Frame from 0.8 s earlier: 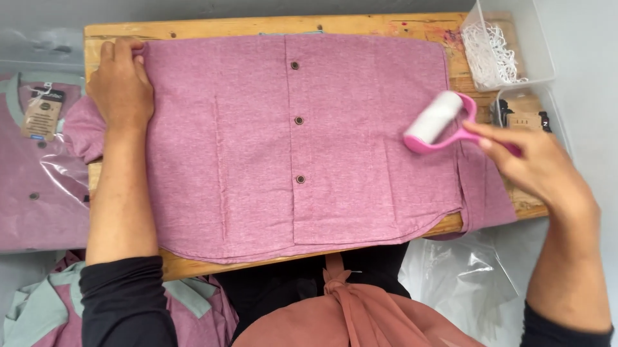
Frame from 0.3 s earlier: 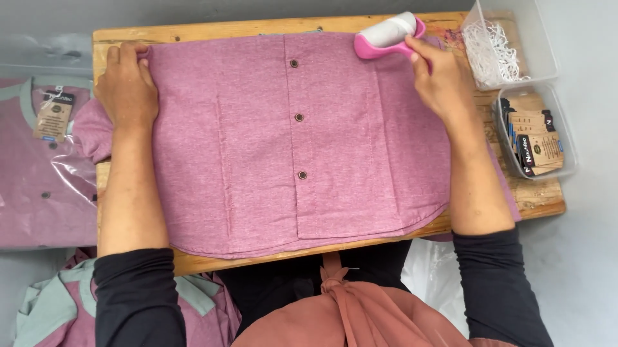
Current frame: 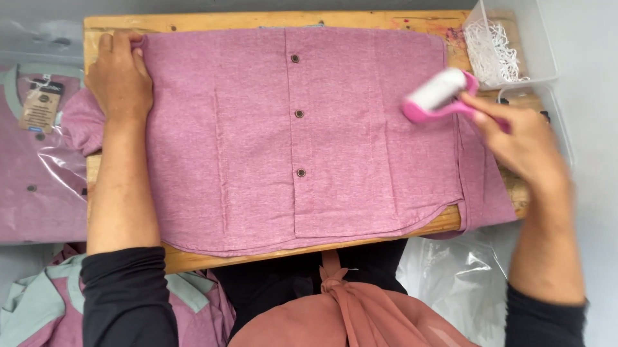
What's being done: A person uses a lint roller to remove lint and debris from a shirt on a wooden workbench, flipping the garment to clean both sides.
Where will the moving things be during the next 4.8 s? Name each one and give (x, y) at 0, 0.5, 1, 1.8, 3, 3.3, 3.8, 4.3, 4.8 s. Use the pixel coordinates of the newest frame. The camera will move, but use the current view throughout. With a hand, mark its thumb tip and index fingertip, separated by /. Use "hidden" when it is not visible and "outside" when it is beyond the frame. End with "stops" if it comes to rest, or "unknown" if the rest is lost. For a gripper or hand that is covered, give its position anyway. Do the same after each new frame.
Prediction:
pink lint roller: (446, 101) (345, 189) (380, 188) (301, 226) (393, 132) (433, 149) (416, 77) (247, 116) (171, 54)
left hand: (136, 51)/(137, 41) (138, 49)/(139, 39) (136, 50)/(135, 38) (137, 50)/(131, 39) (136, 49)/(137, 39) (136, 48)/(136, 38) (123, 50)/(127, 34) (123, 78)/(89, 29) (119, 94)/(97, 58)
right hand: (473, 114)/(462, 96) (389, 204)/(364, 190) (421, 203)/(393, 190) (349, 219)/(321, 218) (420, 164)/(409, 132) (457, 183)/(448, 151) (440, 104)/(426, 79) (278, 138)/(259, 109) (202, 83)/(185, 59)

